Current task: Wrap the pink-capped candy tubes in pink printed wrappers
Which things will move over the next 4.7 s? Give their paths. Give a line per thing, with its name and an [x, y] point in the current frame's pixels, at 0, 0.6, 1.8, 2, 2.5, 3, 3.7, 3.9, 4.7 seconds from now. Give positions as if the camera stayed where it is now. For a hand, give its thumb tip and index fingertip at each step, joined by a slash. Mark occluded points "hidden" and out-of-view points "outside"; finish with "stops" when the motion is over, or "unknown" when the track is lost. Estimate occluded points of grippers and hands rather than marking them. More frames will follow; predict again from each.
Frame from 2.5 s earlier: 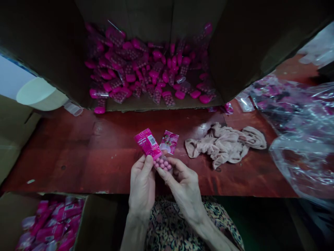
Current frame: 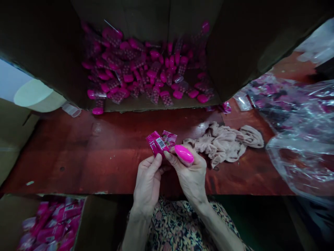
pink-capped clear candy tube: [185, 157] [190, 159] [177, 162] [180, 157] [186, 156] [188, 157] [184, 157] [186, 155] [168, 167]
pink printed wrapper with barcode: [158, 144] [141, 153] [152, 158] [157, 165] [148, 147] [156, 152] [156, 154] [158, 153] [154, 150]
left hand: [161, 154]/[167, 154] [140, 151]/[138, 151] [144, 157]/[146, 156] [147, 157]/[150, 149] [147, 155]/[143, 156] [155, 157]/[151, 160] [159, 159]/[155, 159] [160, 157]/[159, 153] [156, 154]/[153, 156]
right hand: [167, 153]/[170, 152] [173, 160]/[173, 155] [163, 162]/[164, 156] [165, 164]/[165, 160] [170, 159]/[170, 154] [171, 157]/[173, 154] [166, 158]/[176, 153] [171, 155]/[177, 152] [168, 163]/[162, 172]

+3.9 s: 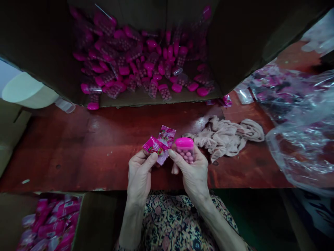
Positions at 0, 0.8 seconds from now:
pink-capped clear candy tube: [185, 150] [167, 162]
left hand: [158, 152]/[158, 149] [154, 150]/[151, 152]
right hand: [170, 150]/[176, 147] [166, 159]/[161, 168]

